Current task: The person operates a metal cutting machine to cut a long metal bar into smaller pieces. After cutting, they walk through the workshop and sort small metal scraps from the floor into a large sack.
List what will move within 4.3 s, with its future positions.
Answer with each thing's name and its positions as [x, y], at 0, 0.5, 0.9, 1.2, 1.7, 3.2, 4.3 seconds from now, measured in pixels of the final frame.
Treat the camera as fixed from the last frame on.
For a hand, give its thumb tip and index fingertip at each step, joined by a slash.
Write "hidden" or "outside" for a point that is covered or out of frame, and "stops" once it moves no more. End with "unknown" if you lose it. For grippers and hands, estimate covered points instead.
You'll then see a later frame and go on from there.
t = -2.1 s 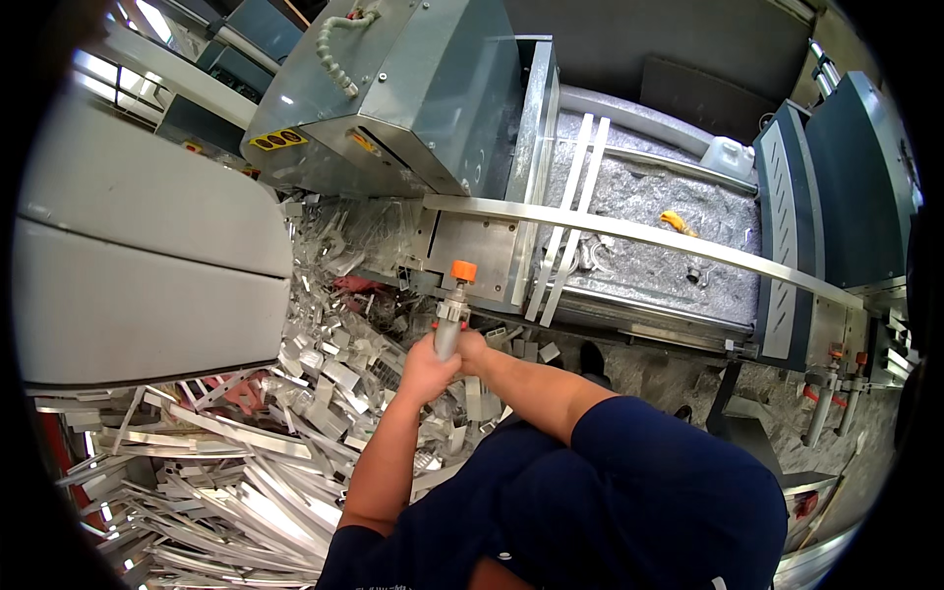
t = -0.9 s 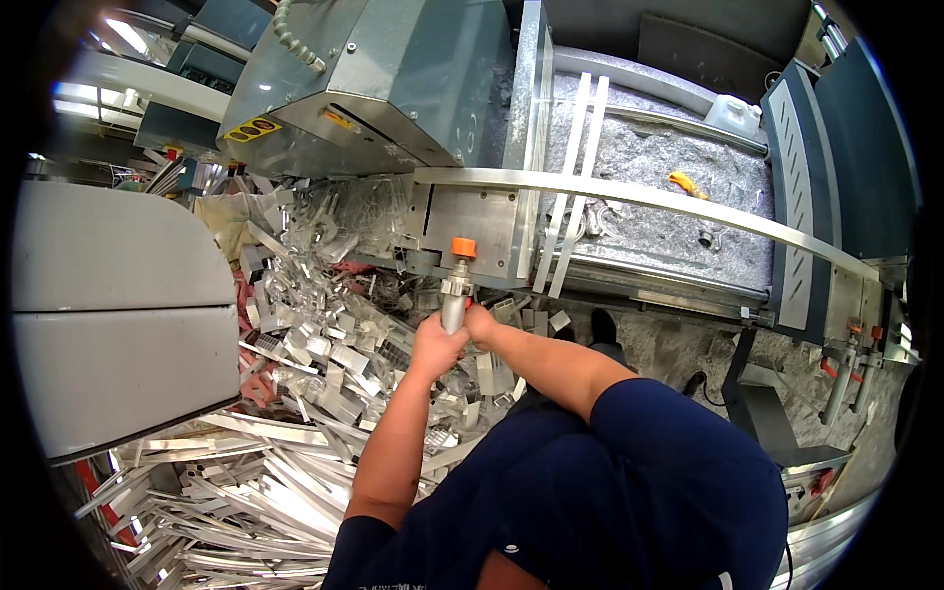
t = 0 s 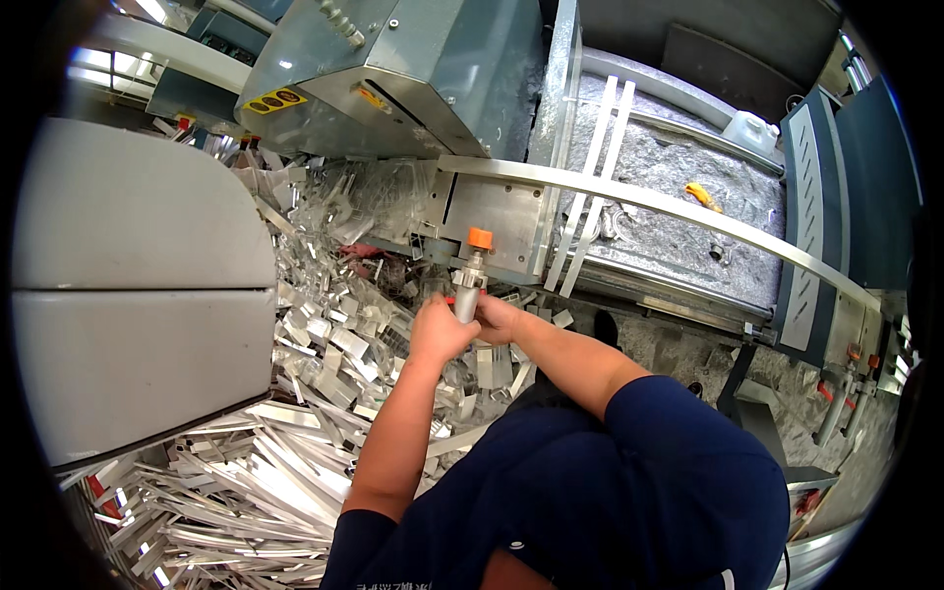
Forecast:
left hand: [470, 324]/[444, 306] [480, 315]/[452, 306] [476, 315]/[456, 313] [472, 314]/[442, 306] [697, 335]/[681, 311] [826, 417]/[819, 411] [831, 419]/[822, 410]
right hand: [462, 289]/[446, 304] [646, 312]/[634, 322] [686, 407]/[680, 415] [707, 444]/[699, 447] [837, 409]/[827, 402] [818, 384]/[808, 381] [804, 376]/[796, 379]

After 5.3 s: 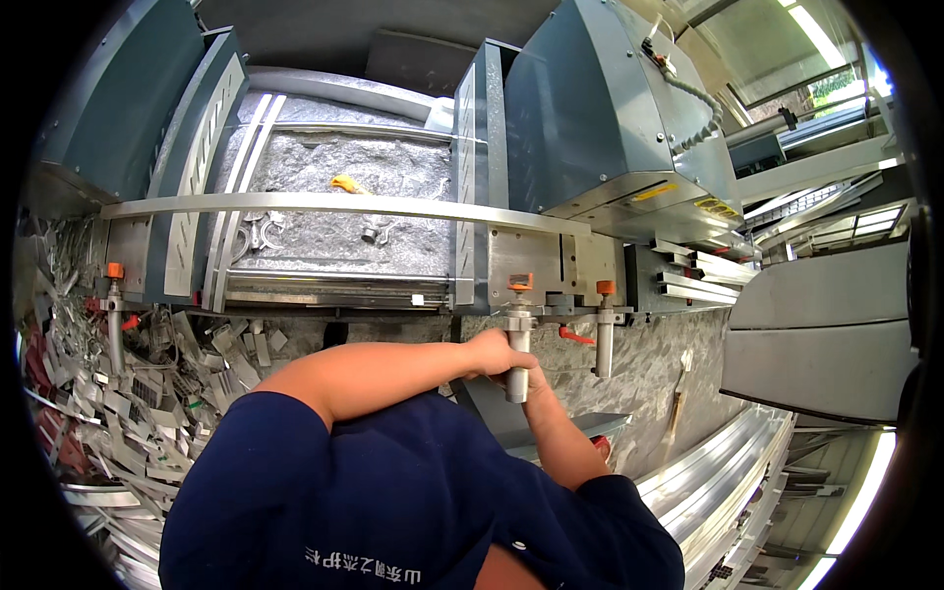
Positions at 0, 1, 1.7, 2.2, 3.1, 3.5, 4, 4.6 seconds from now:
silver clamp cylinder with orange tip and red lever: [519, 342] [523, 343] [539, 340] [530, 339] [521, 335] [522, 337] [542, 336] [546, 336]
left hand: [536, 364]/[519, 354] [540, 363]/[526, 359] [560, 353]/[539, 361] [537, 348]/[526, 361] [522, 353]/[502, 350] [534, 346]/[515, 352] [554, 349]/[529, 355] [467, 327]/[452, 325]
right hand: [504, 344]/[494, 339] [541, 341]/[538, 341] [550, 340]/[550, 337] [535, 350]/[534, 343] [503, 339]/[493, 344] [503, 337]/[493, 339] [519, 339]/[521, 335] [496, 346]/[477, 340]

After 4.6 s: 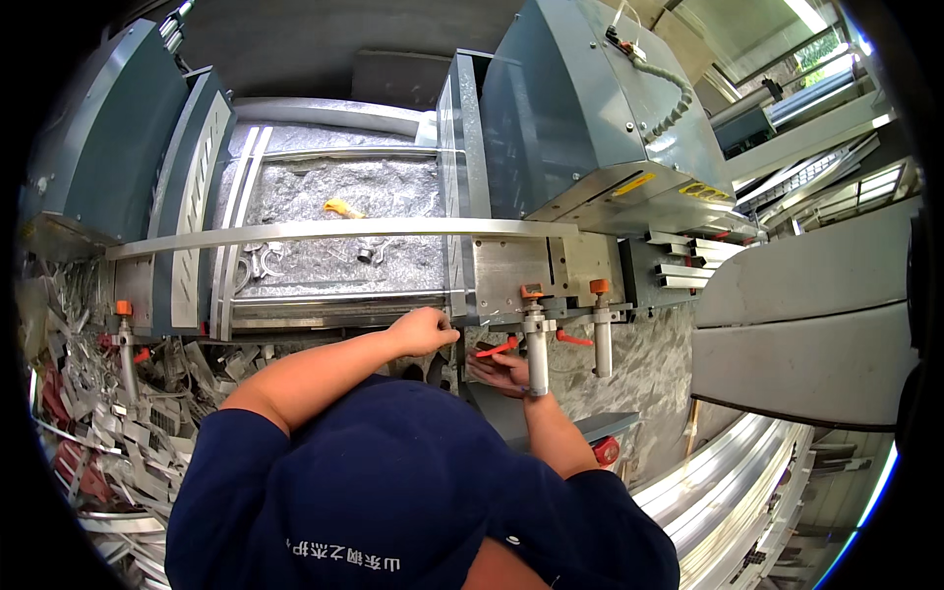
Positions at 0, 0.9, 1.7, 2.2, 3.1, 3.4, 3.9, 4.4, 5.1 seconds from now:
long aluminum bar: [332, 227] [332, 227] [302, 235] [311, 229] [347, 344] [347, 344] [323, 224] [324, 220] [342, 215]
left hand: [460, 338]/[446, 337] [492, 362]/[469, 356] [309, 247]/[288, 236] [307, 239]/[298, 214] outside [478, 490]/[493, 473] [306, 225]/[293, 200] [306, 218]/[290, 205] [306, 214]/[286, 205]
right hand: [494, 353]/[476, 350] [559, 404]/[552, 398] [574, 402]/[574, 402] [537, 498]/[541, 500] [529, 488]/[530, 489] [525, 493]/[529, 496] [524, 488]/[530, 500] [524, 487]/[525, 498] [520, 490]/[521, 497]

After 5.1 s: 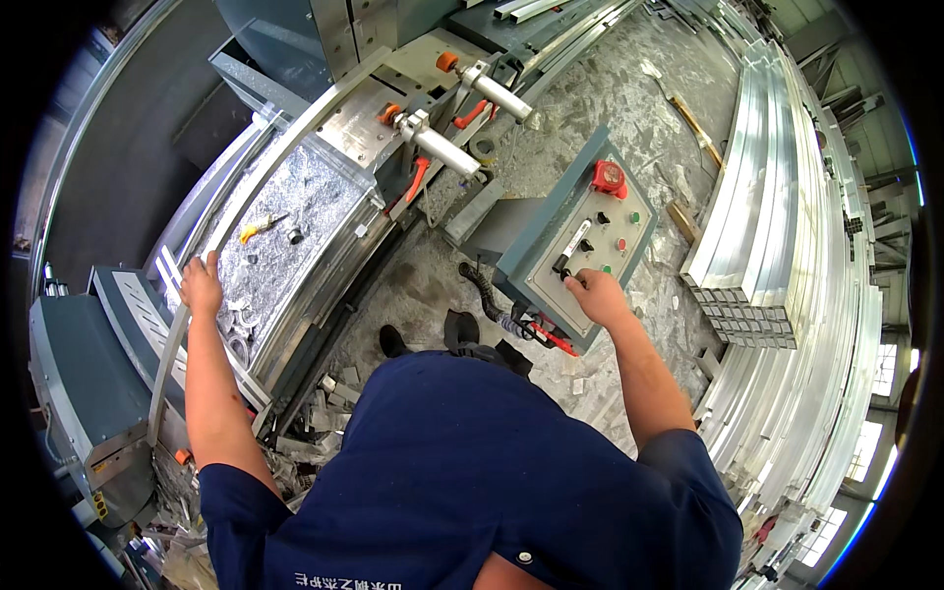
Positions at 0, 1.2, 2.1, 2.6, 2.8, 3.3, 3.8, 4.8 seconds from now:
long aluminum bar: [229, 224] [218, 255] [235, 279] [239, 273] [242, 269] [227, 246] [221, 251] [219, 256]
left hand: [214, 254]/[202, 266] [225, 245]/[213, 254] [241, 268]/[228, 278] [243, 266]/[230, 276] [243, 265]/[230, 275] [227, 240]/[212, 248] [227, 253]/[198, 249] [173, 449]/[163, 450]
right hand: [568, 280]/[579, 288] [578, 254]/[582, 277] [578, 254]/[579, 274] [574, 256]/[584, 275] [573, 257]/[583, 277] [577, 256]/[587, 277] [582, 245]/[602, 256] [340, 336]/[347, 328]

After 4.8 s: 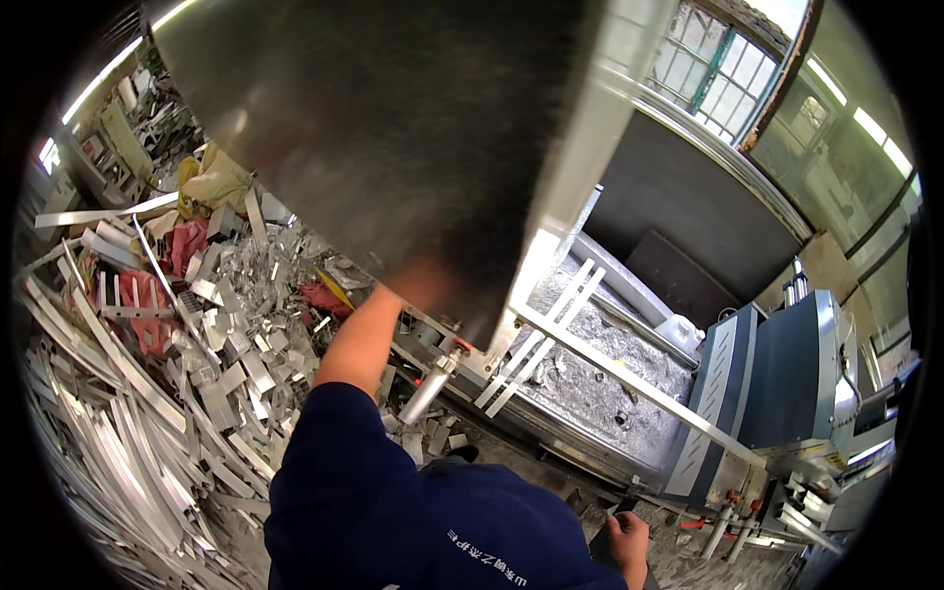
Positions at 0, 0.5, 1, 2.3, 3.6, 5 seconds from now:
long aluminum bar: [617, 372] [617, 372] [617, 372] [617, 372] [640, 365] [637, 364]
left hand: [434, 287]/[426, 265] [394, 255]/[390, 241] [324, 238]/[318, 241] [594, 518]/[586, 503] [634, 394]/[643, 361] [658, 402]/[646, 379]
right hand: [611, 521]/[614, 522] [607, 500]/[614, 497] [610, 499]/[614, 494] outside outside outside

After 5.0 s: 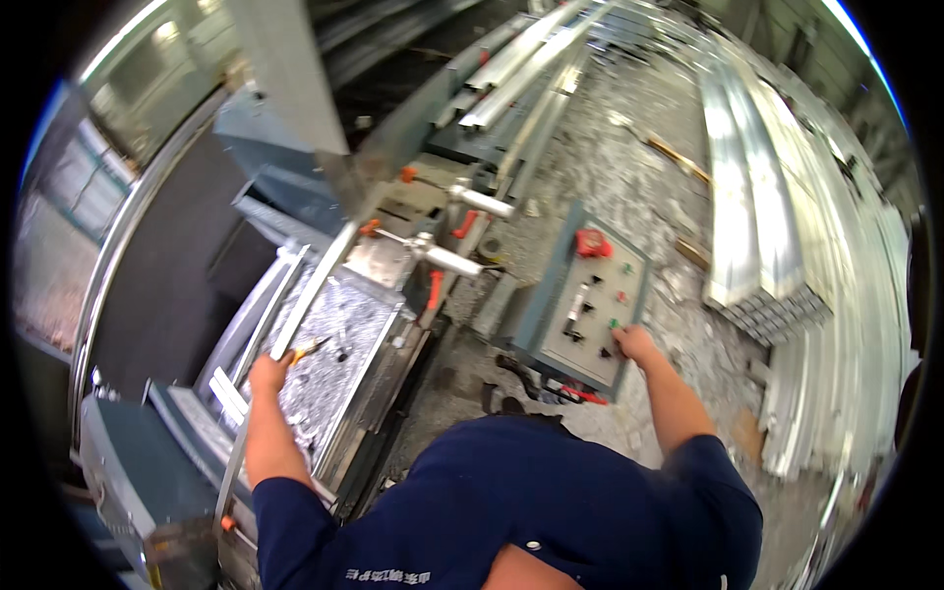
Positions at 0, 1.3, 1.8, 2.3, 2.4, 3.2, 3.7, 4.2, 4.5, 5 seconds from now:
long aluminum bar: [277, 354] [281, 355] [288, 357] [284, 354] [282, 354] [280, 362] [290, 363] [289, 369] [289, 370] [286, 358]
right hand: [614, 332]/[618, 344] [615, 289]/[631, 269] [628, 289]/[638, 270] [626, 295]/[636, 272] [626, 296]/[636, 273] [626, 294]/[634, 270] [636, 284]/[634, 271] [637, 281]/[632, 265] [636, 287]/[630, 274] [627, 296]/[634, 270]

